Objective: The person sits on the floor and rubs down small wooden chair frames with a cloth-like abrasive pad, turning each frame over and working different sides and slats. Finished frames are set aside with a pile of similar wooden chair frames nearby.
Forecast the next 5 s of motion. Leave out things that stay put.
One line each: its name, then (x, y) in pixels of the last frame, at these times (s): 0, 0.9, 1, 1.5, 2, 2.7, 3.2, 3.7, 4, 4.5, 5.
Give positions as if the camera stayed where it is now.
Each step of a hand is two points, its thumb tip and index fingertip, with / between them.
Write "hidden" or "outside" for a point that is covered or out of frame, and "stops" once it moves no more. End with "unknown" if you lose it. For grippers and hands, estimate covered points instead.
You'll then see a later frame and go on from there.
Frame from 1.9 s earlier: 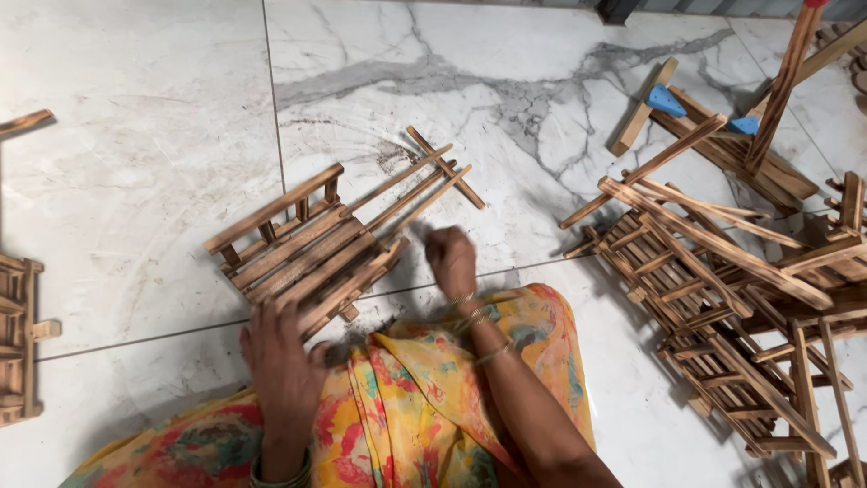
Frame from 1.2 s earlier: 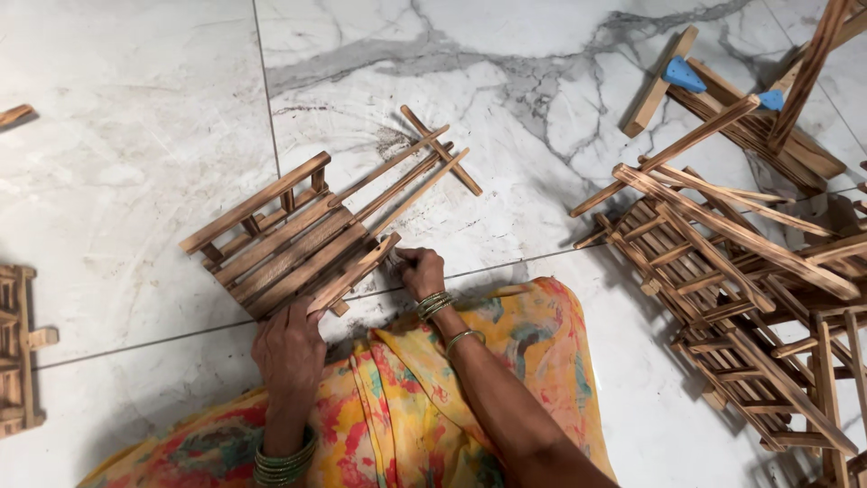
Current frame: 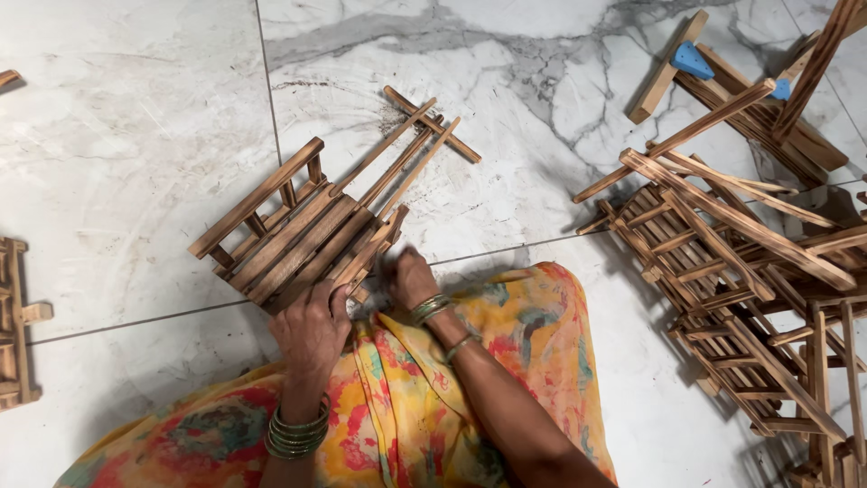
slatted wooden frame with rails and long poles: (301, 241) (296, 243) (296, 243) (293, 236) (294, 234) (286, 234) (283, 236) (281, 236) (293, 239) (297, 242) (309, 240)
grey abrasive cloth: (386, 266) (378, 262) (381, 255) (354, 265) (348, 301) (344, 310) (341, 316) (350, 336) (405, 194) (348, 278) (339, 276)
left hand: (344, 289)/(333, 289) (344, 282)/(334, 284) (340, 280)/(328, 282) (331, 266)/(324, 262) (333, 263)/(325, 262) (331, 259)/(324, 256) (328, 260)/(323, 256) (334, 258)/(325, 260) (347, 276)/(335, 262) (346, 292)/(348, 281) (231, 280)/(219, 268)
right hand: (392, 276)/(391, 273) (375, 269)/(387, 256) (392, 274)/(391, 258) (362, 277)/(352, 259) (353, 319)/(337, 302) (349, 325)/(346, 316) (353, 329)/(337, 319) (363, 331)/(354, 322) (420, 206)/(413, 191) (366, 294)/(349, 270) (333, 313)/(340, 281)

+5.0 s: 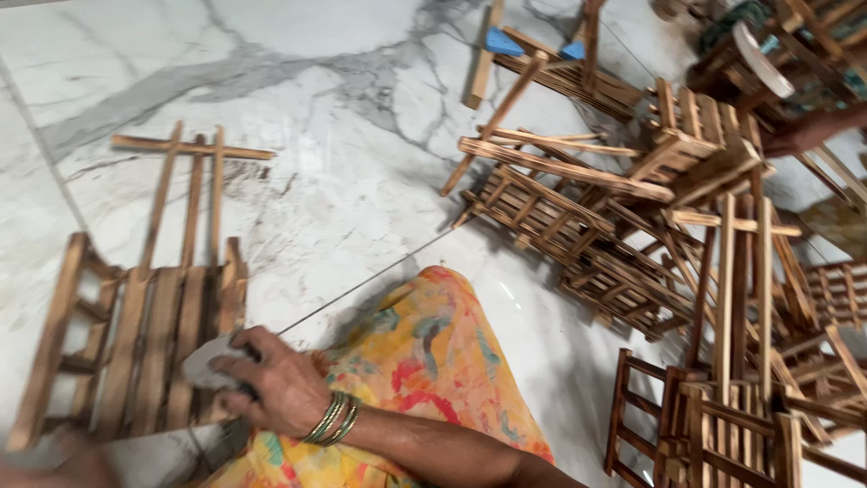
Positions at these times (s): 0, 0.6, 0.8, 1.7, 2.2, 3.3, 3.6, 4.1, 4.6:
slatted wooden frame with rails and long poles: (160, 339) (206, 323) (221, 323) (222, 290) (209, 286) (199, 308) (187, 300) (182, 308) (180, 305)
grey abrasive cloth: (213, 363) (290, 346) (187, 244) (167, 356) (236, 334) (327, 236) (238, 318) (278, 260) (301, 252)
left hand: (84, 416)/(62, 409) (151, 397)/(123, 394) (178, 390)/(153, 383) (208, 381)/(191, 379) (293, 367)/(279, 354) (197, 365)/(177, 370) (193, 364)/(172, 370) (186, 368)/(168, 376) (187, 375)/(168, 378)
right hand: (219, 406)/(216, 369) (307, 352)/(273, 338) (224, 248)/(190, 234) (180, 372)/(186, 357) (257, 365)/(234, 334) (345, 255)/(333, 233) (264, 334)/(246, 335) (292, 271)/(283, 257) (318, 258)/(303, 253)

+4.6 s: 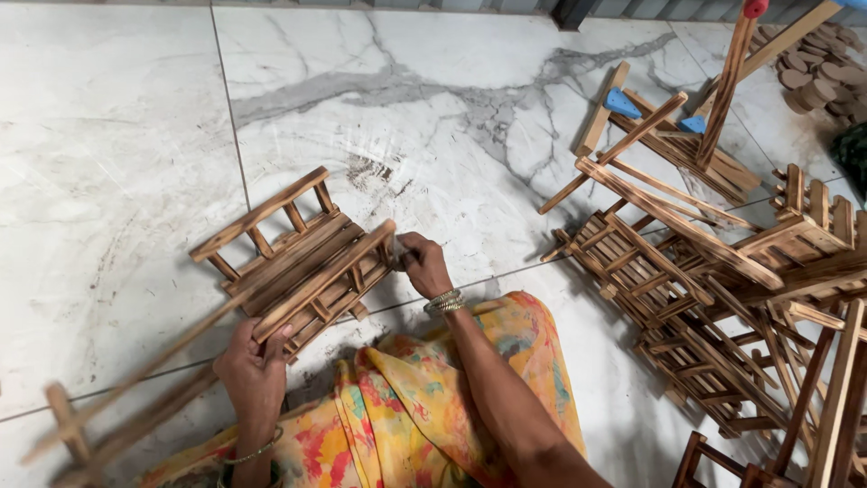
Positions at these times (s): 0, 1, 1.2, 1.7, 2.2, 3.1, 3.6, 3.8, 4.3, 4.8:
slatted wooden frame with rails and long poles: (298, 266) (299, 264) (300, 265) (305, 258) (328, 268) (334, 266) (337, 267) (336, 266) (326, 266) (308, 260)
grey abrasive cloth: (396, 249) (374, 280) (377, 276) (357, 288) (367, 305) (370, 297) (373, 297) (374, 297) (363, 313) (351, 330)
left hand: (287, 326)/(272, 325) (295, 322)/(278, 316) (297, 322)/(286, 314) (311, 321)/(295, 317) (182, 369)/(147, 335) outside outside outside (63, 395)/(20, 374) (326, 340)/(311, 323)
right hand: (408, 259)/(397, 251) (383, 284)/(372, 273) (386, 286)/(379, 271) (370, 305)/(366, 287) (374, 314)/(369, 299) (385, 316)/(377, 294) (386, 315)/(381, 293) (385, 315)/(379, 293) (374, 313)/(371, 291) (365, 331)/(359, 315)

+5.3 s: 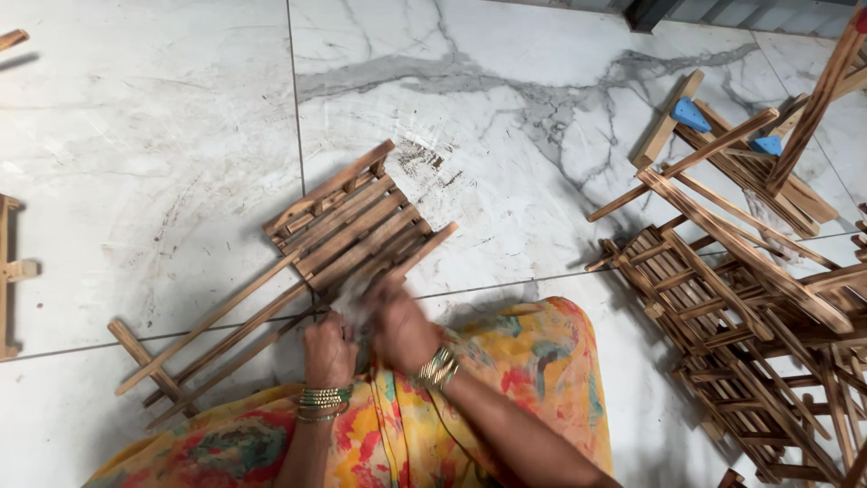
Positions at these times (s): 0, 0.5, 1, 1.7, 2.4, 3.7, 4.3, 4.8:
slatted wooden frame with rails and long poles: (352, 239) (363, 257) (362, 255) (359, 256) (360, 251) (356, 227) (355, 243) (372, 239)
grey abrasive cloth: (358, 298) (387, 241) (408, 202) (403, 206) (387, 254) (351, 270) (386, 163) (264, 267)
left hand: (346, 329)/(345, 317) (361, 340)/(364, 324) (361, 343)/(366, 318) (363, 342)/(368, 316) (366, 340)/(369, 314) (348, 301)/(329, 280) (394, 316)/(356, 281) (380, 328)/(379, 308)
right hand: (384, 321)/(361, 302) (405, 251)/(405, 242) (419, 214)/(424, 195) (415, 222)/(417, 205) (390, 265)/(401, 259) (358, 263)/(348, 242) (404, 173)/(397, 156) (283, 272)/(264, 254)

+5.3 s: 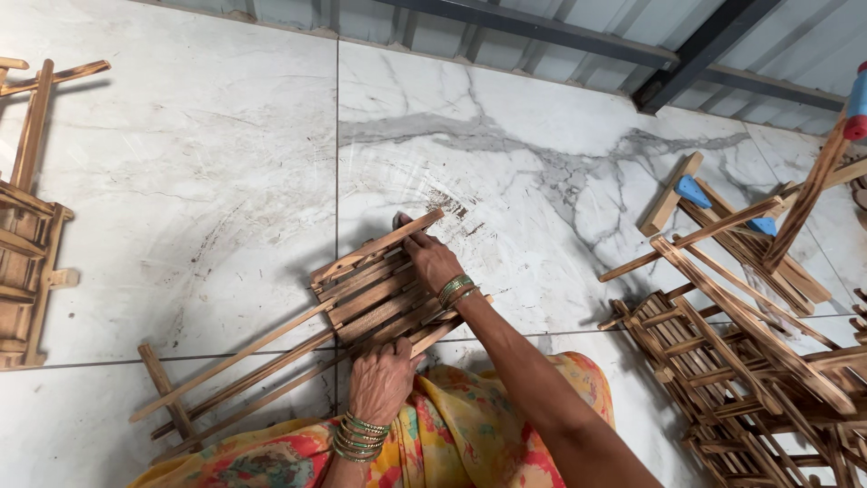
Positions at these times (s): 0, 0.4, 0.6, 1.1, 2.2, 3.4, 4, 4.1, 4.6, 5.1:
slatted wooden frame with rails and long poles: (379, 293) (386, 300) (387, 299) (384, 300) (398, 290) (390, 304) (389, 300) (387, 296) (395, 295) (445, 267)
grey abrasive cloth: (404, 224) (419, 236) (412, 242) (392, 260) (342, 279) hidden (408, 293) (402, 287) (413, 333) (494, 282)
left hand: (422, 356)/(400, 357) (416, 359)/(398, 360) (419, 361)/(400, 358) (418, 361)/(402, 357) (414, 362)/(409, 357) (417, 362)/(404, 357) (430, 363)/(405, 354) (407, 351)/(378, 338) (213, 359)/(177, 382) (272, 349)/(271, 363)
right hand: (417, 252)/(404, 237) (417, 262)/(417, 262) (420, 292)/(421, 279) (395, 267)/(392, 259) (364, 293)/(361, 293) (412, 300)/(411, 289) (417, 306)/(411, 280) (413, 303)/(403, 276) (436, 352)/(433, 331) (504, 293)/(511, 272)

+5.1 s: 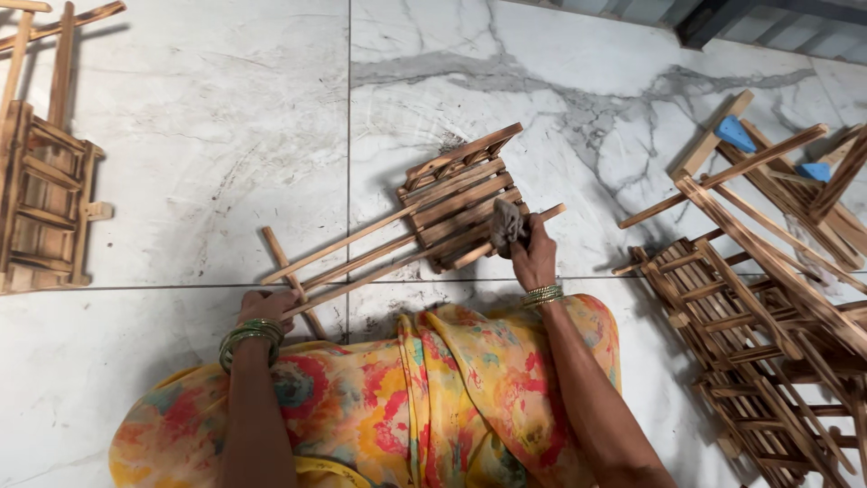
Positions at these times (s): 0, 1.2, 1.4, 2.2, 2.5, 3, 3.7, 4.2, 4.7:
slatted wooden frame with rails and long poles: (458, 211) (475, 202) (476, 197) (476, 201) (480, 200) (481, 198) (484, 200) (486, 200) (496, 200)
grey abrasive cloth: (507, 225) (399, 255) (446, 212) (413, 222) (404, 241) (431, 232) (376, 221) (361, 268) (376, 262)
left hand: (294, 287)/(293, 300) (322, 284)/(321, 275) (328, 288)/(325, 281) (333, 284)/(330, 275) (334, 285)/(332, 275) (340, 280)/(338, 269) (327, 264)/(336, 257) (339, 269)/(344, 256) (355, 269)/(356, 259)
right hand: (516, 237)/(524, 215) (413, 280)/(416, 259) (458, 228)/(454, 208) (425, 231)/(420, 217) (405, 251)/(406, 236) (437, 237)/(432, 221) (385, 231)/(376, 212) (376, 264)/(352, 259) (386, 257)/(365, 249)

